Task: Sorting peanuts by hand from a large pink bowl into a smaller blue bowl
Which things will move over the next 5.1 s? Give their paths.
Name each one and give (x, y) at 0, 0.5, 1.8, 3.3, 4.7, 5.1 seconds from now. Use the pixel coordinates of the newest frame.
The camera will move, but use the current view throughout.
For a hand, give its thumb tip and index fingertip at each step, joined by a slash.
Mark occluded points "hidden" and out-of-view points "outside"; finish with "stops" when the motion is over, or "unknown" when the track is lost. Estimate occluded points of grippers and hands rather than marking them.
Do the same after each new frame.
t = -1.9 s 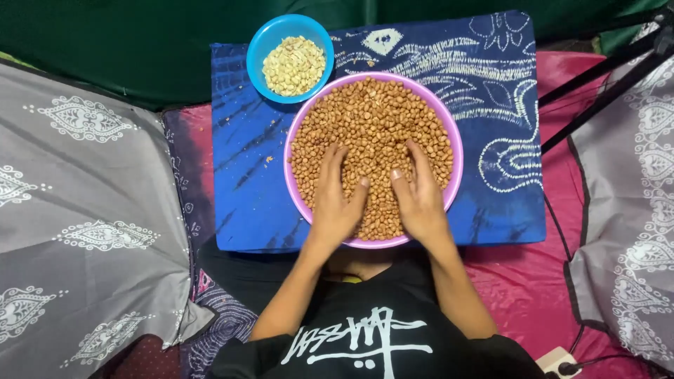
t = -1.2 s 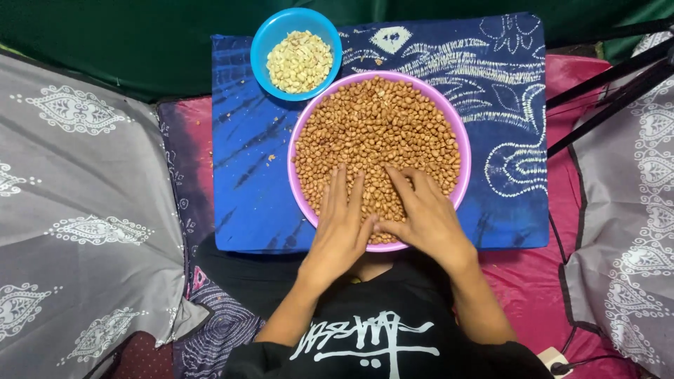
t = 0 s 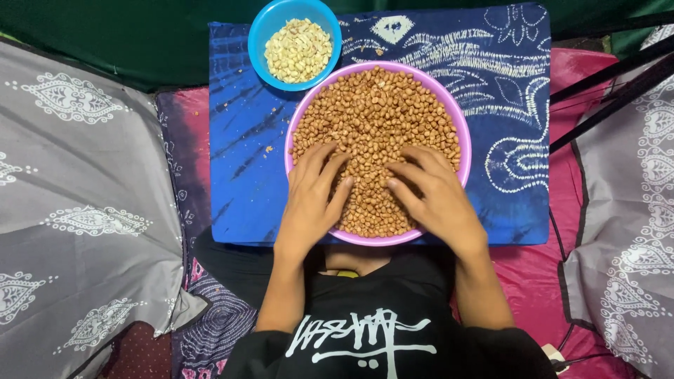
left hand: (350, 179)/(348, 155) (344, 140)/(361, 124) (354, 143)/(372, 128) (353, 175)/(346, 145) (328, 148)/(335, 129) (352, 157)/(358, 131)
right hand: (391, 183)/(389, 168) (386, 152)/(382, 129) (401, 138)/(396, 124) (409, 165)/(395, 158) (403, 143)/(400, 123) (380, 154)/(372, 135)

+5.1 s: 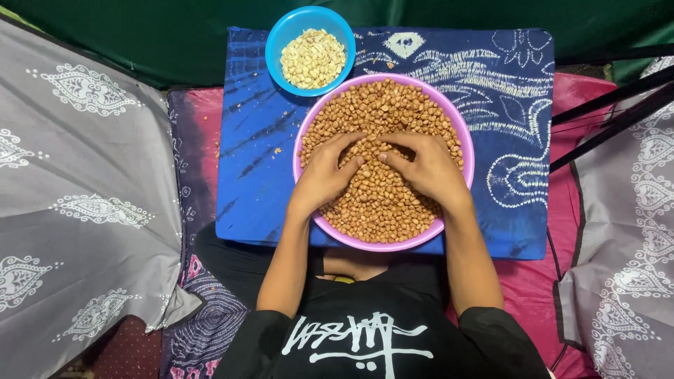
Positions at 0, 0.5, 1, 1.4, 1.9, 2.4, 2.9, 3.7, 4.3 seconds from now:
left hand: (358, 161)/(366, 137) (363, 165)/(374, 151) (368, 167)/(378, 159) (369, 164)/(376, 160) (350, 151)/(357, 148) (374, 171)/(371, 157) (365, 160)/(370, 153) (379, 174)/(380, 168) (381, 178)/(382, 174)
right hand: (386, 159)/(379, 141) (386, 159)/(379, 148) (388, 163)/(381, 153) (385, 167)/(382, 156) (407, 157)/(397, 146) (397, 155)/(391, 145) (387, 158)/(382, 154) (389, 178)/(382, 177) (390, 180)/(384, 179)

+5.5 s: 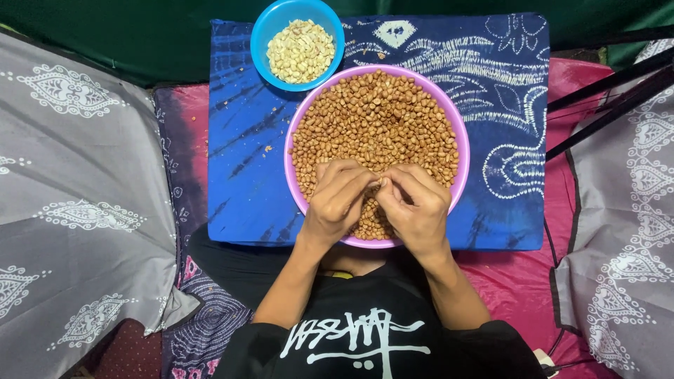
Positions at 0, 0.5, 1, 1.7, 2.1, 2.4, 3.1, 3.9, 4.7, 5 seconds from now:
left hand: (375, 178)/(382, 177) (364, 177)/(368, 171) (367, 174)/(372, 168) (372, 178)/(378, 172) (372, 175)/(377, 170) (365, 174)/(371, 167) (372, 178)/(374, 174) (368, 176)/(373, 171) (375, 179)/(376, 171) (373, 178)/(378, 173)
right hand: (387, 177)/(379, 179) (402, 162)/(400, 185) (378, 180)/(373, 176) (382, 178)/(375, 179) (383, 171)/(375, 173) (380, 177)/(370, 174) (380, 178)/(374, 179) stops

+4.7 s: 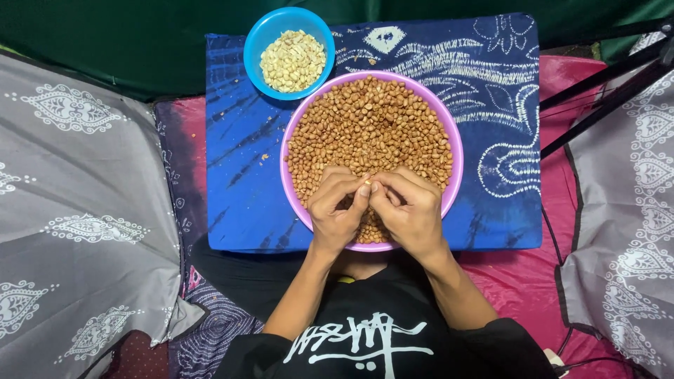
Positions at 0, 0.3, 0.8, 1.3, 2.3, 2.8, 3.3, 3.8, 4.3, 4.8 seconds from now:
left hand: (368, 183)/(369, 176) (365, 182)/(371, 177) (362, 181)/(365, 171) (367, 180)/(361, 165) (373, 194)/(369, 190) (373, 194)/(373, 194) (369, 195)/(368, 195) (374, 192)/(374, 194) (372, 193)/(372, 194) (372, 195)/(371, 198)

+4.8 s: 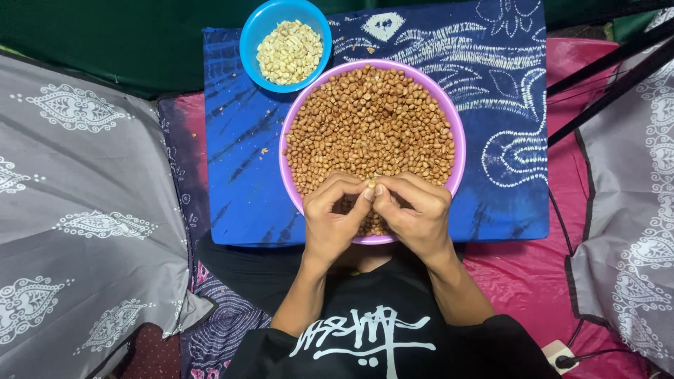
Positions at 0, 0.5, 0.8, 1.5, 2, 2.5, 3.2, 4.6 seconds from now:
left hand: (373, 189)/(371, 192) (364, 187)/(366, 186) (364, 187)/(365, 181) (372, 187)/(374, 183) (375, 189)/(375, 186) (358, 179)/(360, 173) (371, 182)/(371, 173) (364, 190)/(367, 179)
right hand: (378, 183)/(372, 188) (378, 180)/(367, 180) (375, 181)/(367, 178) (378, 185)/(371, 190) (384, 190)/(378, 191) (401, 164)/(399, 190) (382, 184)/(375, 178) (371, 185)/(371, 179)

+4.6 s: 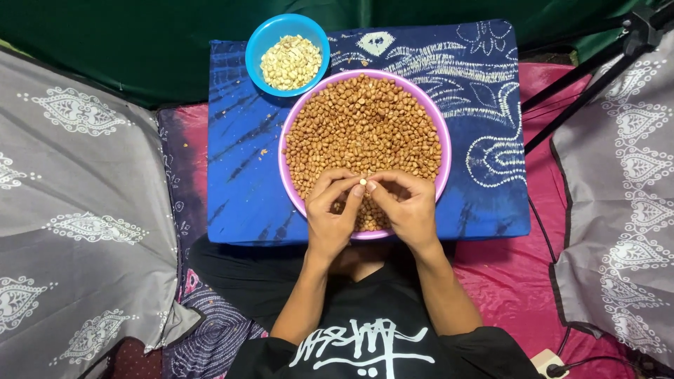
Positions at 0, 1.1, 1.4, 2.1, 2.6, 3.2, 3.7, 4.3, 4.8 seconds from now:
right hand: (369, 186)/(369, 181) (373, 182)/(370, 182) (371, 183)/(371, 185) (372, 185)/(370, 187) (369, 179)/(368, 180) (379, 176)/(376, 182) (372, 182)/(368, 181) (378, 179)/(373, 181) (382, 175)/(376, 184)

